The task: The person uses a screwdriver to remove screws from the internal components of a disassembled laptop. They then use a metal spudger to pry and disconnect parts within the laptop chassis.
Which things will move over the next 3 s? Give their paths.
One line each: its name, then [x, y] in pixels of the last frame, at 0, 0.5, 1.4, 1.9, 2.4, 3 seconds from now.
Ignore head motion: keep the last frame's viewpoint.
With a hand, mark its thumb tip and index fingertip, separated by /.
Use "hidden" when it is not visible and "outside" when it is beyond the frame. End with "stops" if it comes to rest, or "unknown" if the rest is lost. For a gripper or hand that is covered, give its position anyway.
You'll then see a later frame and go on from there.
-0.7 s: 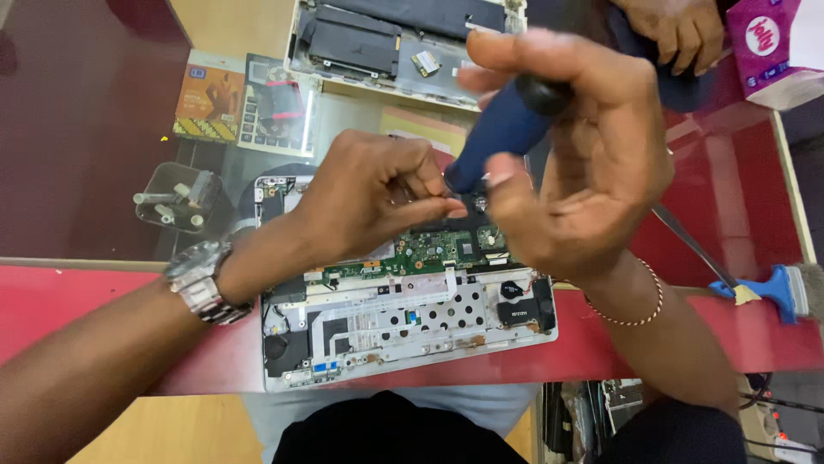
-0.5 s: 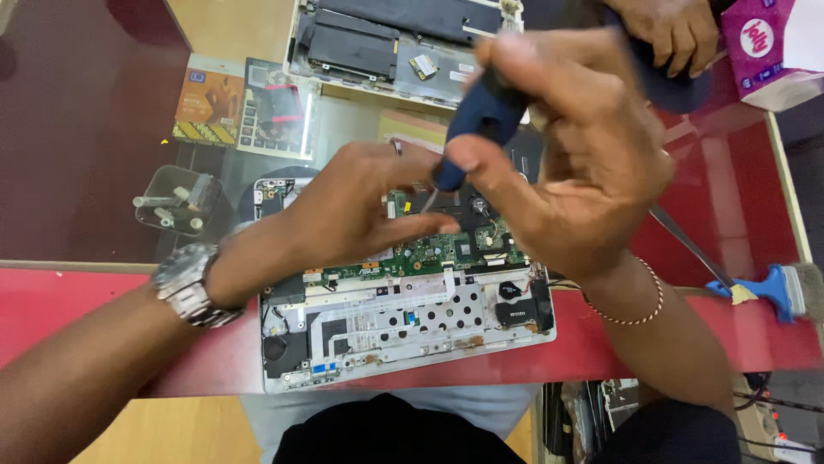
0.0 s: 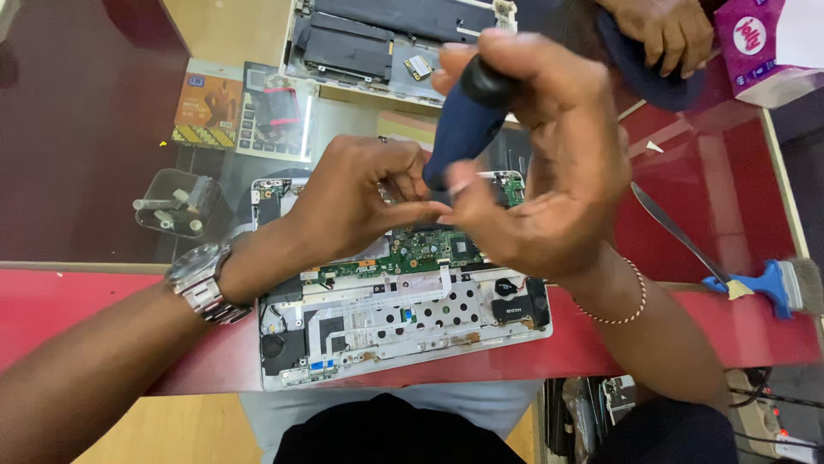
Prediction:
blue-handled screwdriver: [461, 129] [484, 120] [480, 124] [485, 124] [541, 110] [731, 75]
left hand: [453, 222]/[416, 204] [446, 216]/[423, 198] [440, 223]/[442, 209] [447, 221]/[441, 189] [452, 212]/[457, 183] [429, 208]/[427, 208]
right hand: [454, 168]/[502, 51] [431, 158]/[521, 37] [466, 144]/[510, 45] [426, 149]/[517, 60] [474, 123]/[622, 20] [711, 63]/outside

